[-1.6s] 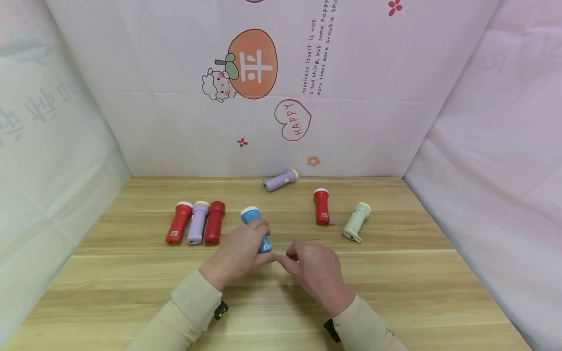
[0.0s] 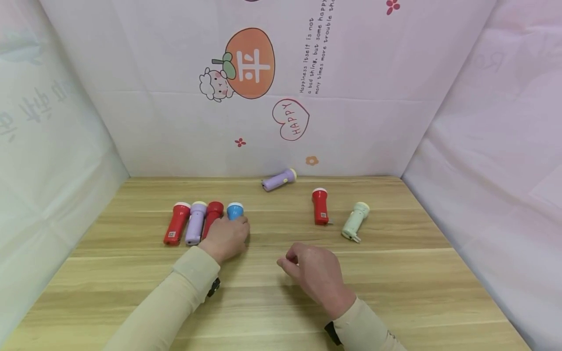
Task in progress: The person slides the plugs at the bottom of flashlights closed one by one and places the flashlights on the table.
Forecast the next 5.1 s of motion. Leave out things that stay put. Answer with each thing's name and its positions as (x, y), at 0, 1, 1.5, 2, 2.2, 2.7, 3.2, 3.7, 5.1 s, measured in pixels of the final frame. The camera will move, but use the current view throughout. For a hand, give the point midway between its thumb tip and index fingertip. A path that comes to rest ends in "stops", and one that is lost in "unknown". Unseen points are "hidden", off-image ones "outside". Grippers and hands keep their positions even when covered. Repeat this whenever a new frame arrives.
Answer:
left hand: (248, 236) (246, 234) (242, 235) (243, 231) (247, 232) (257, 235) (254, 250) (254, 256) (251, 261)

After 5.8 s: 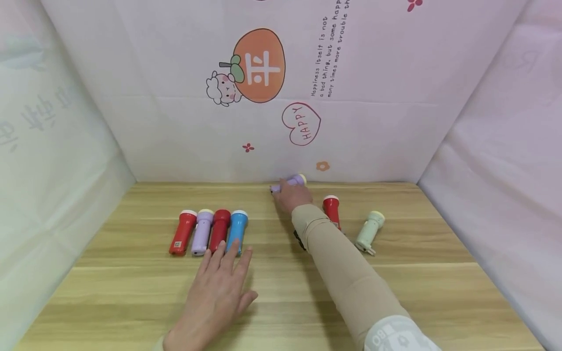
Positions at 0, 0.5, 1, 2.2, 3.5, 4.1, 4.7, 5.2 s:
purple flashlight: (289, 185) (291, 187) hidden (299, 197) (293, 202) (291, 212) (288, 217) (283, 222)
left hand: (259, 270) (260, 269) (262, 265) (261, 265) (269, 257) (274, 253) (276, 247) (275, 240)

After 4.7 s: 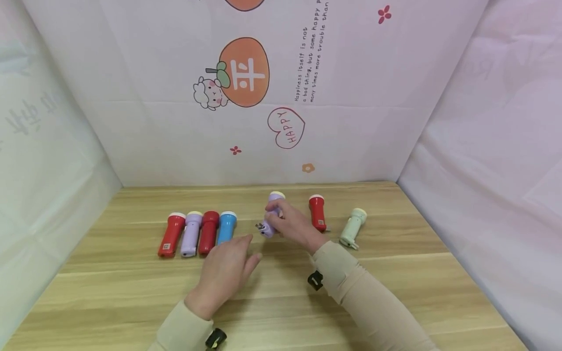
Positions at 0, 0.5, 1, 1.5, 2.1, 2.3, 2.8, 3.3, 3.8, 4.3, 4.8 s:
purple flashlight: (272, 214) (267, 220) (264, 223) (264, 225) (265, 225) (265, 226) (265, 226) (265, 227) stops
right hand: (271, 213) (268, 217) (265, 221) (266, 222) (268, 224) (269, 225) (271, 229) stops

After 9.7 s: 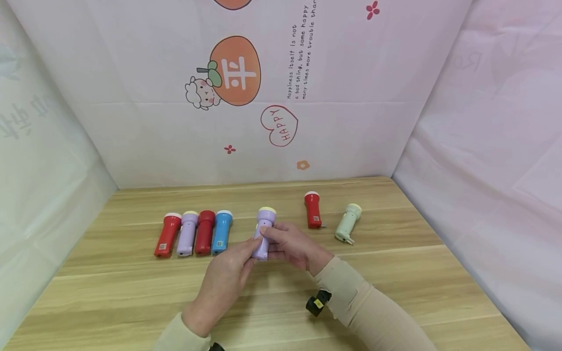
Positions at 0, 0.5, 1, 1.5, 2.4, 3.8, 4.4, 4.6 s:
purple flashlight: (263, 233) (261, 232) (260, 233) (256, 234) (247, 230) (237, 232) stops
left hand: (263, 250) (262, 249) (261, 250) (259, 250) (236, 266) unknown
right hand: (265, 231) (263, 229) (260, 230) (257, 232) (251, 228) (241, 233) stops

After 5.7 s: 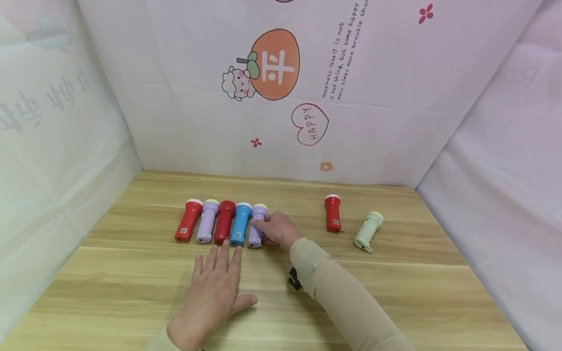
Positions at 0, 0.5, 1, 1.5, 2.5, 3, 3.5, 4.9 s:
right hand: (261, 226) (267, 226) (293, 208) (326, 202) (340, 213) (339, 213) (338, 214) (332, 217)

